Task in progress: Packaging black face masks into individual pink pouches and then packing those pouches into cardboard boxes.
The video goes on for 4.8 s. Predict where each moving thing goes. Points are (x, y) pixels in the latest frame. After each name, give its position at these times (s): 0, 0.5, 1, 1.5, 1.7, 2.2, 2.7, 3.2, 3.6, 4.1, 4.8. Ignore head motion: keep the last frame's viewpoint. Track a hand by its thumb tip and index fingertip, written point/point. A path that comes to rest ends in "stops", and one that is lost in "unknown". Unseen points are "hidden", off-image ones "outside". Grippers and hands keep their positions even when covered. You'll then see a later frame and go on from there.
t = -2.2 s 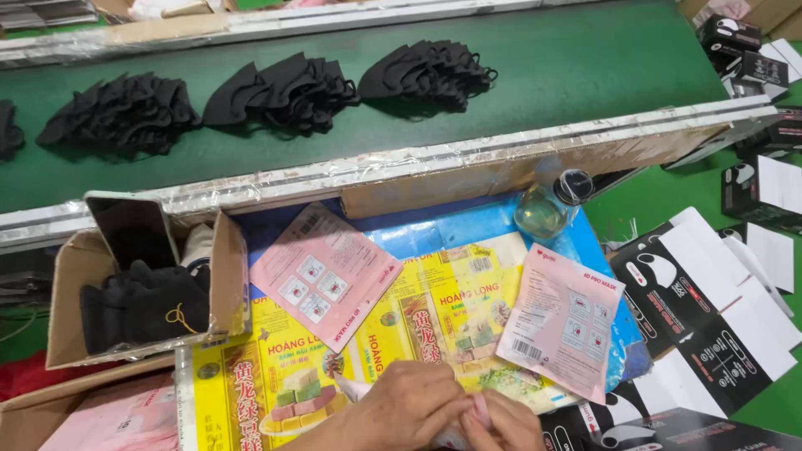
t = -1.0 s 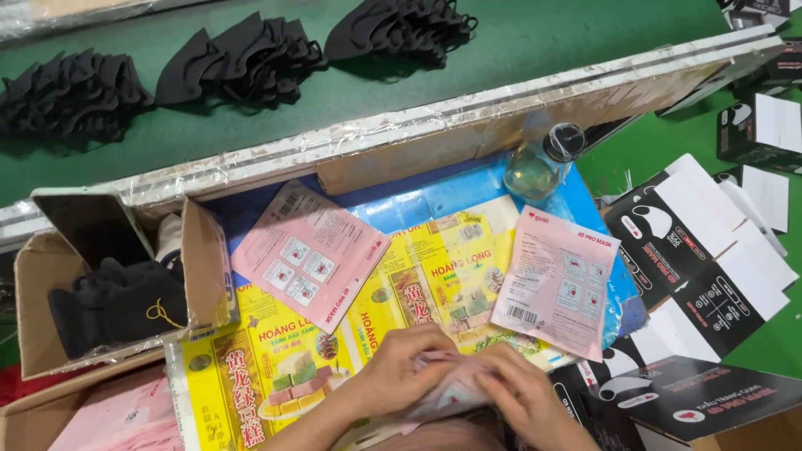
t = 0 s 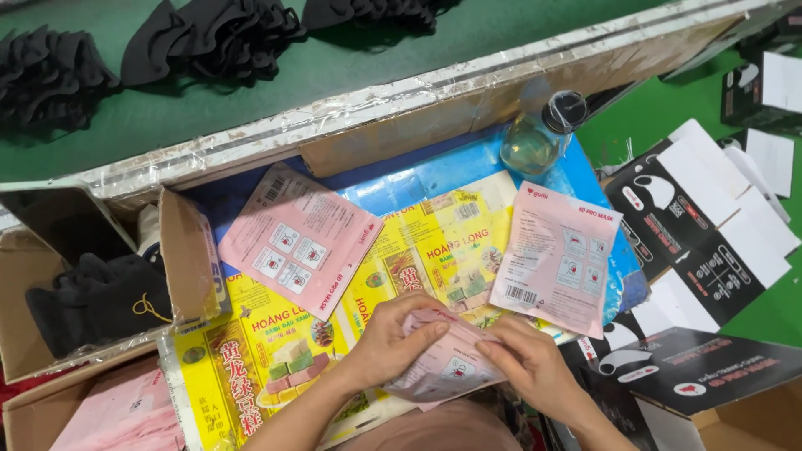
pink mask pouch: (445, 361) (444, 365) (464, 373) (512, 260) (520, 235) (509, 244) stops
pink mask pouch: (301, 241) (301, 241) (301, 241) (301, 241) (301, 241) (301, 241) (301, 241) (301, 241) (301, 241) (292, 242) (310, 256)
bundle of black masks: (376, 13) (376, 13) (376, 13) (376, 13) (410, 0) (545, 178) (374, 332) (402, 337) (417, 389) (404, 329) (403, 288)
left hand: (445, 328)/(448, 317) (452, 329)/(452, 325) (467, 347)/(463, 341) (446, 107)/(423, 46) (456, 37)/outside (513, 188)/(539, 155) (376, 367)/(342, 306) (379, 385)/(374, 314) (398, 398)/(405, 356) (326, 284)/(324, 276) (314, 279)/(312, 278)
right hand: (483, 353)/(483, 341) (480, 353)/(480, 346) (488, 364)/(493, 356) (564, 247)/(565, 249) (574, 238)/(604, 229) (543, 262)/(619, 180) (391, 365)/(400, 297) (422, 363)/(431, 313) (418, 364)/(417, 324) (412, 344)/(411, 314) (404, 306)/(406, 283)

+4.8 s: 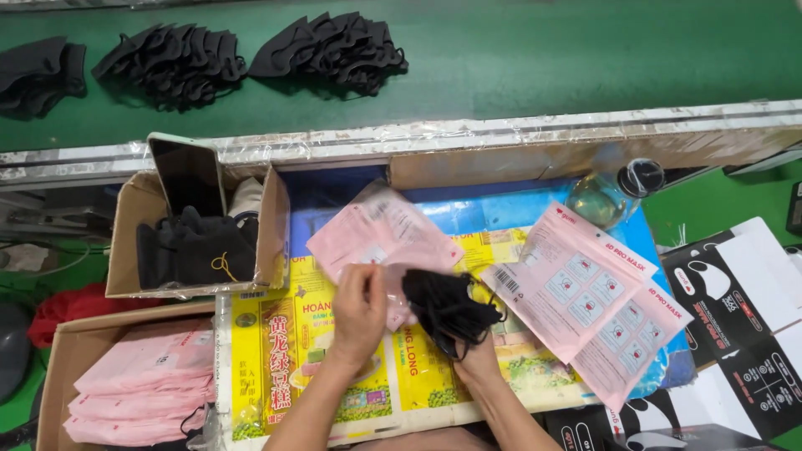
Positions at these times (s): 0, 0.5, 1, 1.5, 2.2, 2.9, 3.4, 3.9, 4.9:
pink mask pouch: (380, 254) (435, 316) (478, 419) (484, 411) (477, 397) (492, 362) (591, 291) (589, 275) (580, 283)
bundle of black masks: (449, 308) (448, 330) hidden hidden hidden hidden hidden hidden hidden
bundle of black masks: (328, 53) (328, 53) (328, 53) (328, 53) (328, 53) (328, 53) (328, 53) (562, 105) (443, 348)
left hand: (380, 275)/(378, 273) (463, 375)/(462, 359) (494, 405)/(494, 379) (486, 382)/(489, 371) (489, 392)/(486, 383) (476, 315)/(479, 308) (516, 109)/(490, 8) (541, 119)/(556, 98) (384, 367)/(424, 329)
right hand: (448, 325)/(453, 304) (450, 372)/(449, 347) (495, 376)/(490, 353) (495, 390)/(502, 385) (503, 399)/(500, 383) (542, 393)/(577, 350) (619, 311)/(671, 295) (601, 311)/(694, 281) (454, 387)/(459, 354)

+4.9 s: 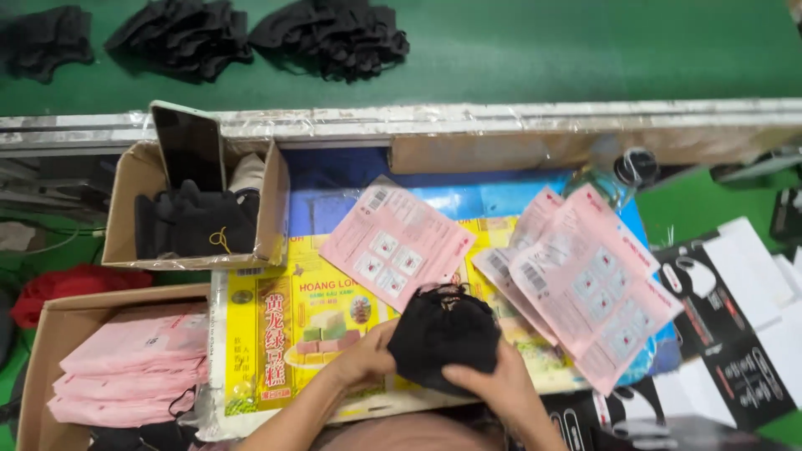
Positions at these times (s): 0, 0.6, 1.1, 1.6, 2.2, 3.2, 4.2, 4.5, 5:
pink mask pouch: (396, 243) (396, 243) (388, 242) (399, 267) (438, 375) (495, 440) (501, 421) (484, 403) (501, 418)
bundle of black masks: (444, 338) (458, 409) (476, 353) (449, 339) hidden hidden hidden hidden hidden
left hand: (390, 355)/(427, 319) (434, 384)/(456, 362) (425, 283)/(420, 285) (415, 314)/(411, 312) (424, 442)/(422, 396) (504, 432)/(497, 421) (488, 393)/(493, 385) (493, 381)/(491, 372) (503, 401)/(502, 389)
right hand: (454, 376)/(459, 344) (461, 392)/(462, 348) (474, 364)/(480, 335) (441, 343)/(437, 330) (454, 402)/(449, 379) (507, 435)/(507, 425) (513, 420)/(519, 411) (520, 413)/(520, 400) (515, 409)/(514, 399)

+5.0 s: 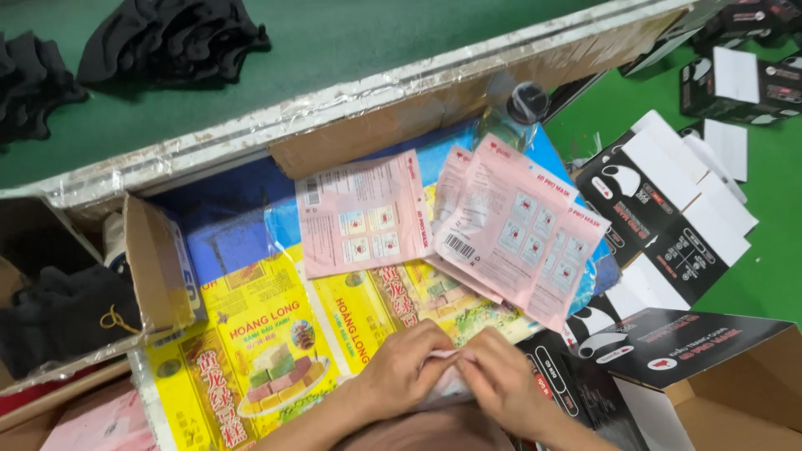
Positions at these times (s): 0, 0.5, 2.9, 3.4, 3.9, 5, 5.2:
pink mask pouch: (445, 382) (435, 345) hidden hidden hidden hidden hidden
bundle of black masks: (173, 40) (173, 40) (173, 40) outside (454, 156) (418, 321) (573, 321)
left hand: (449, 361)/(446, 351) (396, 294)/(399, 278) (473, 203)/(457, 141) (245, 40)/outside (432, 183)/(436, 176) (410, 337)/(399, 279) (351, 323)/(398, 282)
right hand: (464, 363)/(462, 354) (471, 370)/(473, 326) unknown

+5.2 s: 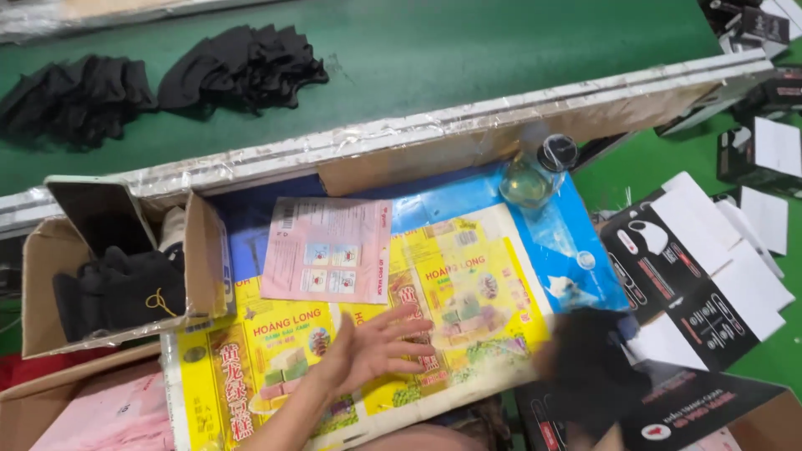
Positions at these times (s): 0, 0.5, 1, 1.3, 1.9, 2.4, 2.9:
pink mask pouch: (327, 249) (327, 249) (327, 249) (327, 249) (319, 249) (367, 266) (422, 317)
bundle of black masks: (589, 370) (446, 360) (456, 382) (467, 411) (475, 301) (455, 313) (456, 358)
left hand: (368, 341)/(417, 309) (428, 376)/(421, 304) (433, 376)/(439, 334) (428, 395)/(461, 368) (373, 260)/(371, 261) (401, 300)/(400, 295) (454, 381)/(444, 363)
right hand: (496, 406)/(500, 346) (482, 368)/(480, 317) (463, 365)/(463, 332) (454, 384)/(456, 334) (452, 315)/(454, 295) (431, 326)/(432, 303) (467, 365)/(469, 333)

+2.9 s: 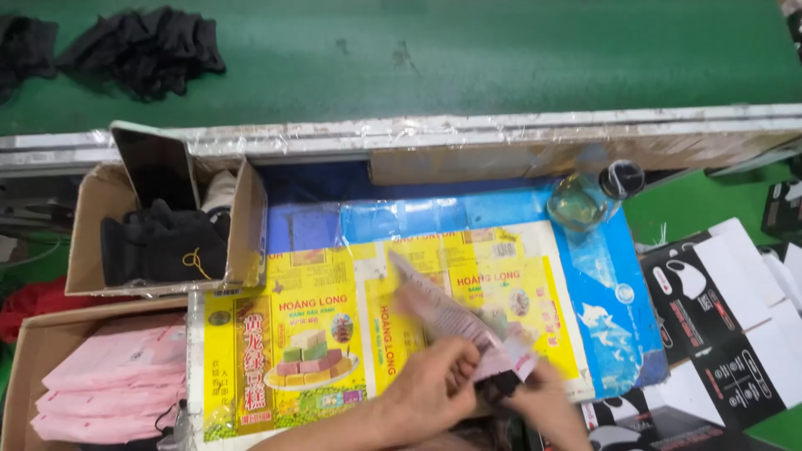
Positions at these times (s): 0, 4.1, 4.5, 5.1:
pink mask pouch: (461, 326) hidden (513, 322) (513, 322)
stack of pink pouches: hidden outside (357, 371) (368, 380)
left hand: (488, 397)/(481, 377) outside (385, 417)/(361, 385) (345, 379)/(350, 352)

